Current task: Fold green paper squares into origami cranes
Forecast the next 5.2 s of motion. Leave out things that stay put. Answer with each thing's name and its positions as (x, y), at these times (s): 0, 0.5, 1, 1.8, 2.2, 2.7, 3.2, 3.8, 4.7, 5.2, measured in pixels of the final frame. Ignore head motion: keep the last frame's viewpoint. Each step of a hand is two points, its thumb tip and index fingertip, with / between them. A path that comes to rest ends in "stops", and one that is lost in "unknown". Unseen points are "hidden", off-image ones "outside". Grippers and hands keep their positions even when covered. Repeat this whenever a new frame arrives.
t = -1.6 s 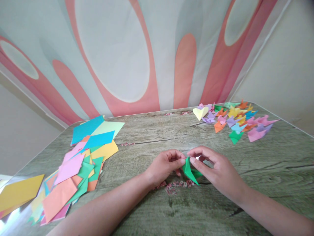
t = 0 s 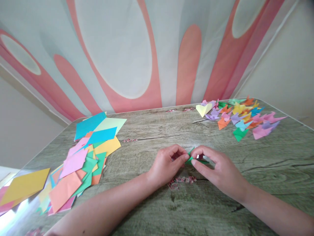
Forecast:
green origami crane: (190, 157) (193, 172) (192, 173) (191, 173) (189, 177) (190, 181) (191, 182) (194, 160) (191, 168) (190, 173)
left hand: (189, 156)/(187, 160) (190, 158)/(188, 162) (189, 160)/(188, 163) (189, 157)/(187, 160) (189, 157)/(187, 161) (189, 160)/(188, 165) (190, 160)/(187, 167) (188, 153)/(190, 150) (189, 158)/(187, 155) (188, 159)/(188, 159)
right hand: (195, 162)/(195, 163) (194, 156)/(191, 159) (193, 158)/(192, 162) (191, 159)/(191, 164) (192, 160)/(195, 166) (191, 164)/(193, 169) (190, 164)/(193, 170) (198, 148)/(199, 153) (192, 159)/(190, 158) (191, 159)/(190, 160)

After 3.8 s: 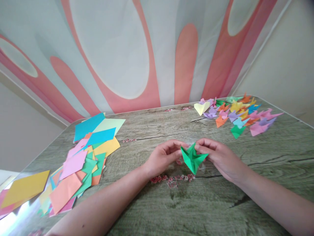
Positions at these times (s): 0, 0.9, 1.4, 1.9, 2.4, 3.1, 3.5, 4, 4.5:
green origami crane: (192, 159) (190, 166) (188, 171) (192, 172) (194, 171) (195, 172) (197, 174) (195, 171) (192, 171)
left hand: (185, 152)/(188, 148) (187, 157)/(185, 154) (186, 157)/(186, 157) (186, 156)/(185, 158) (186, 157)/(185, 158) (185, 157)/(186, 161) (188, 157)/(187, 164) (185, 154)/(184, 160) (187, 153)/(184, 159)
right hand: (196, 146)/(197, 151) (190, 158)/(188, 156) (189, 157)/(188, 159) (191, 158)/(189, 158) (190, 157)/(188, 158) (190, 157)/(188, 158) (190, 158)/(189, 159) (190, 156)/(187, 156) (189, 159)/(186, 154)

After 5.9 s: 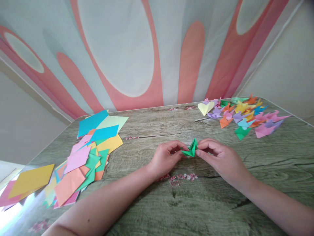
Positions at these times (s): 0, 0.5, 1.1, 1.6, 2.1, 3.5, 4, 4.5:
green origami crane: (191, 150) (189, 152) (190, 152) (192, 153) (192, 154) (192, 158) (193, 155) (191, 159)
left hand: (186, 153)/(188, 151) (184, 154)/(189, 146) (192, 156)/(190, 155) (195, 158)/(191, 159) (188, 159)/(191, 159) (190, 156)/(192, 159) (190, 155)/(189, 151) (191, 155)/(189, 154)
right hand: (196, 152)/(197, 153) (196, 156)/(195, 155) (193, 156)/(197, 160) (193, 156)/(198, 159) (196, 156)/(194, 154) (196, 154)/(194, 155) (197, 153)/(196, 155) (195, 156)/(194, 160)

